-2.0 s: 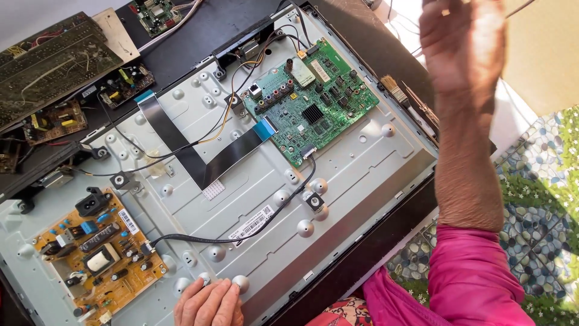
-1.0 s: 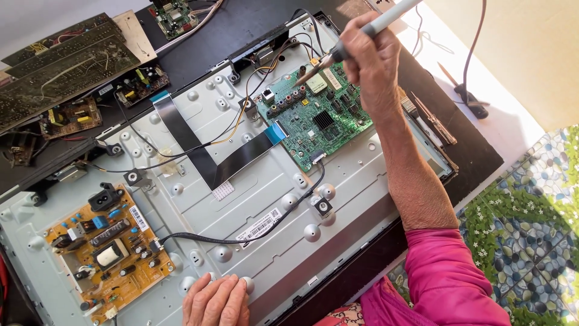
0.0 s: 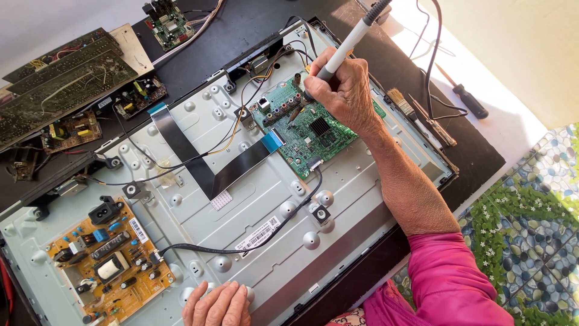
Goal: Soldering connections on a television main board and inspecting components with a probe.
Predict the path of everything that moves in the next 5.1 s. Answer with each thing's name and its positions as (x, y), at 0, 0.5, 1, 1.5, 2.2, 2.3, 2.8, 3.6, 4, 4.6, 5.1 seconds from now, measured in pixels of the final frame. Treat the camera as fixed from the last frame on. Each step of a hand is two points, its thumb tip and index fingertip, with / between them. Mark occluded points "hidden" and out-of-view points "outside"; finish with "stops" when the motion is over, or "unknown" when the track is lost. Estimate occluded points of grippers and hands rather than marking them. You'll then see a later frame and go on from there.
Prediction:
white and grey soldering iron: (338, 57) (339, 56) (337, 58) (334, 63) (319, 81) (318, 83) (320, 87) stops
left hand: (240, 302)/(244, 289) (241, 302)/(245, 289) (241, 296)/(228, 284) (302, 275)/(281, 211) (283, 234)/(266, 189) (283, 234)/(265, 191) (283, 226)/(262, 184) (276, 219)/(248, 177) (275, 218)/(255, 179) stops
right hand: (309, 81)/(312, 81) (307, 80)/(312, 82) (307, 80)/(313, 81) (304, 82)/(305, 84) (284, 107)/(287, 96) (283, 109)/(285, 101) (282, 111)/(284, 102) (280, 112)/(285, 105) (280, 107)/(285, 100) (279, 107)/(287, 102) (283, 109)/(292, 102)

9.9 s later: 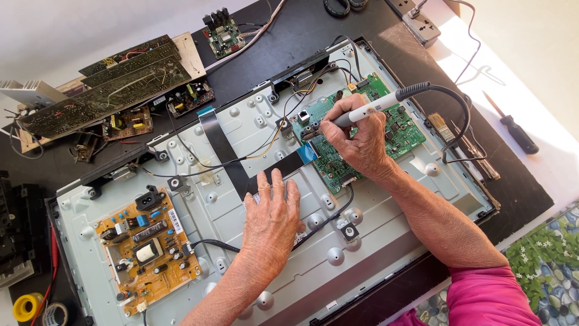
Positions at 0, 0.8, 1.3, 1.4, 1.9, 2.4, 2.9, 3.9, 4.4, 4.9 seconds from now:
white and grey soldering iron: (363, 111) (362, 113) (362, 113) (362, 113) (361, 115) (362, 114) (358, 120) (345, 128) (339, 132) (347, 127)
left hand: (301, 225)/(288, 181) (301, 225)/(288, 181) (301, 225)/(288, 181) (301, 225)/(288, 181) (299, 227)/(291, 185) (299, 225)/(290, 183) (312, 185)/(301, 177) (353, 121)/(355, 123) (319, 145)/(314, 130) (298, 187)/(298, 174)
right hand: (324, 122)/(332, 120) (323, 124)/(332, 112) (323, 124)/(331, 113) (323, 123)/(331, 112) (321, 119)/(331, 112) (319, 119)/(331, 112) (322, 124)/(328, 117) (313, 131)/(318, 133) (318, 141)/(318, 131) (317, 135)/(323, 125)

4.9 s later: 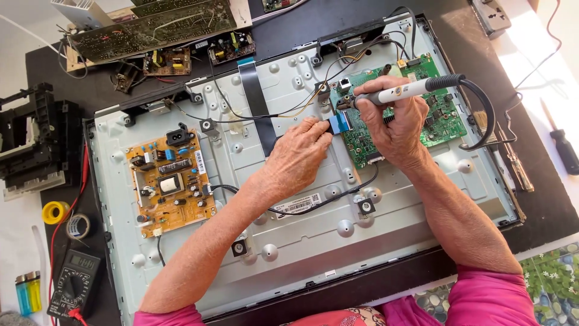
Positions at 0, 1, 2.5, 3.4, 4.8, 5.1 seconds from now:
left hand: (324, 153)/(327, 140) (315, 148)/(317, 123) (311, 128)/(311, 128) (310, 157)/(314, 139) (300, 170)/(310, 138) (281, 174)/(286, 145)

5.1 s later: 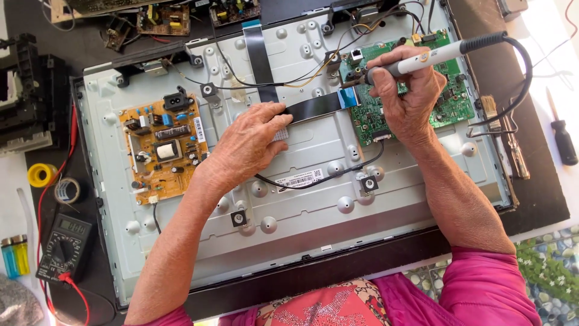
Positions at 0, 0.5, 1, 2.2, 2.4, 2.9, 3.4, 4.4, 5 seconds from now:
white and grey soldering iron: (417, 62) (413, 63) (420, 60) (423, 62) (424, 62) (429, 59) (392, 98) (398, 105) (392, 107)
black flat ribbon cable with blue ends: (271, 100) (271, 100) (271, 100) (271, 100) (271, 100) (271, 100) (278, 112) (291, 85) (310, 63)
left hand: (283, 147)/(289, 117) (266, 158)/(268, 136) (267, 159)/(268, 136) (261, 150)/(261, 136) (263, 152)/(264, 134) (235, 128)/(235, 115) (199, 123)/(199, 107) (244, 130)/(245, 125) (233, 128)/(235, 117)
right hand: (380, 66)/(382, 64) (375, 69)/(380, 65) (384, 66)/(384, 63) (383, 66)/(388, 62) (385, 66)/(390, 61) (391, 70)/(391, 63) (351, 102)/(356, 94) (353, 95)/(365, 88) (353, 85)/(357, 80)

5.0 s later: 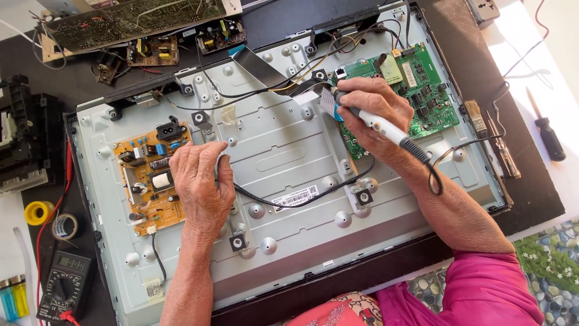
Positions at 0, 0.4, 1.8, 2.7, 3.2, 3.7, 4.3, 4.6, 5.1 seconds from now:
white and grey soldering iron: (377, 124) (374, 127) (385, 116) (396, 104) (389, 115) (381, 117) (377, 119) (371, 117) (371, 118)
black flat ribbon cable with blue ends: (294, 89) (294, 81) (293, 73) (297, 72) (282, 92) (273, 115) stops
left hand: (225, 153)/(227, 143) (221, 154)/(222, 144) (221, 152)/(222, 148) (224, 154)/(225, 153) (225, 154)/(225, 153) (221, 156)/(224, 156) (214, 161)/(230, 143) stops
right hand: (338, 105)/(341, 101) (338, 107)/(339, 101) (346, 96)/(351, 92) (353, 87)/(364, 81) (345, 105)/(353, 97) (340, 112)/(347, 103) (338, 112)/(346, 104) stops

